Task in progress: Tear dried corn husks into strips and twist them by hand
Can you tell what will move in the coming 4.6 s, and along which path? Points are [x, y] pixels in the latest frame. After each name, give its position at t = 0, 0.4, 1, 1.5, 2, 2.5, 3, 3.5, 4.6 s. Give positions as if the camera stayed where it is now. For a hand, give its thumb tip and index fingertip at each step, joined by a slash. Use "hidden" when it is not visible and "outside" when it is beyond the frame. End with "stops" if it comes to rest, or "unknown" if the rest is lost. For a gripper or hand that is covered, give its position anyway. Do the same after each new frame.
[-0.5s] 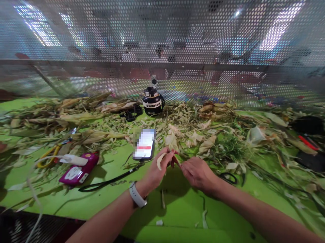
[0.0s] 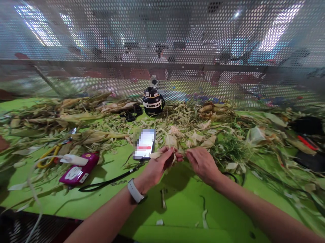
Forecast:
pale dried corn husk strip: [172, 156] [173, 157] [175, 157] [181, 161] [181, 160] [181, 155] stops
left hand: [176, 150]/[175, 152] [180, 154]/[182, 154] [179, 154]/[178, 155] [189, 166]/[187, 172] [186, 162]/[191, 170] [181, 158]/[182, 154] [181, 158]/[184, 153] [179, 158]/[178, 165] [180, 161]/[180, 165]
right hand: [188, 155]/[186, 155] [178, 164]/[180, 168] [181, 168]/[184, 175] [186, 151]/[185, 160] [188, 148]/[185, 152] [183, 158]/[184, 164] [184, 159]/[185, 167] [184, 160]/[187, 168] [185, 160]/[188, 163]

